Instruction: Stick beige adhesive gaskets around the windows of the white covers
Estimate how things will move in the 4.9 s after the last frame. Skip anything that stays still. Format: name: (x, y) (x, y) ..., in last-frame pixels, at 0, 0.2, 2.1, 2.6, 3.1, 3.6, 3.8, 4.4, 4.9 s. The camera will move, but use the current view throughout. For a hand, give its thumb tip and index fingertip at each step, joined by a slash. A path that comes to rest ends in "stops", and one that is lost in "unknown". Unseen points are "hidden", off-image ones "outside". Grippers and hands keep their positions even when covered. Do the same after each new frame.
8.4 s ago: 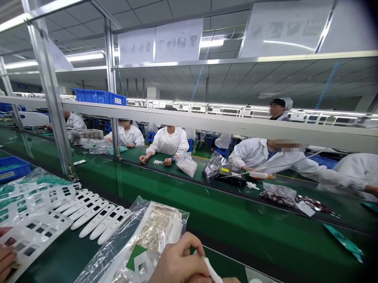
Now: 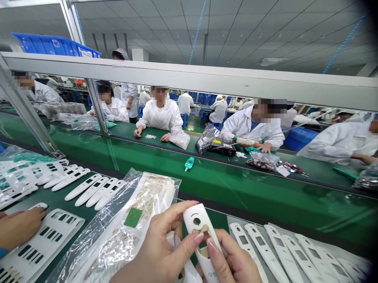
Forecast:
white plastic cover with window: (203, 240) (201, 240) hidden (188, 212) (190, 202) (194, 182) (194, 182) (185, 176) (164, 173)
white backing sheet of beige gaskets: (187, 267) (187, 269) hidden hidden (185, 223) (189, 235) (190, 241) (181, 215) (194, 259)
beige adhesive gasket: (204, 242) (203, 242) hidden (189, 213) (189, 201) hidden hidden hidden hidden

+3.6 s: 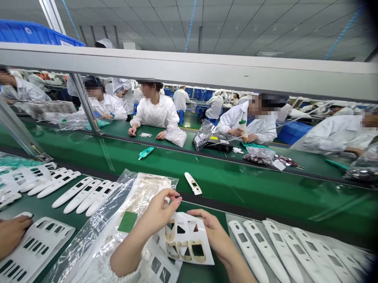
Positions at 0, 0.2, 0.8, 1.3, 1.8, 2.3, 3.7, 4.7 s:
white plastic cover with window: (193, 183) (193, 183) (182, 176) (132, 174) stops
white plastic cover with window: (246, 247) (246, 247) (246, 247) (246, 247) (246, 247) (246, 247) (245, 248) (217, 256)
white backing sheet of beige gaskets: (187, 239) (188, 244) (178, 218) (192, 271) (201, 249) (197, 254) (173, 253) outside
left hand: (180, 197)/(179, 197) (182, 202)/(181, 201) (176, 200)/(177, 198) (179, 207)/(185, 203) (173, 202)/(164, 224) (188, 224)/(189, 208) (189, 224)/(181, 224) outside
right hand: (190, 220)/(187, 214) (192, 215)/(190, 215) (188, 175)/(192, 171) (195, 253)/(198, 235) (221, 230)/(217, 216) (200, 235)/(198, 245) (236, 218)/(240, 211) (252, 253)/(252, 265)

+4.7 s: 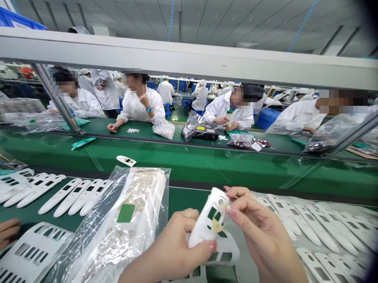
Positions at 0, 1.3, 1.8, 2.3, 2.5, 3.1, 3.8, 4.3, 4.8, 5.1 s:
white plastic cover with window: (208, 221) (212, 223) (213, 222) (213, 223) (213, 222) (209, 220) (210, 220) (204, 216) (201, 218) (197, 211)
white backing sheet of beige gaskets: (220, 248) (224, 253) (224, 252) (225, 253) (225, 253) (220, 253) (221, 254) (214, 243) (216, 256) (213, 235)
beige adhesive gasket: (218, 222) (218, 225) (218, 224) (218, 224) (218, 224) (211, 225) (211, 224) (206, 218) (203, 214) (200, 211)
left hand: (216, 245)/(209, 256) (220, 254)/(204, 268) (222, 254)/(205, 270) (221, 254)/(205, 271) (221, 255)/(208, 272) (212, 231)/(198, 255) (213, 230)/(200, 255) (207, 224)/(197, 249) (206, 215)/(206, 241) (200, 213)/(196, 238)
right hand: (233, 211)/(234, 220) (225, 220)/(232, 226) (224, 220)/(232, 227) unknown

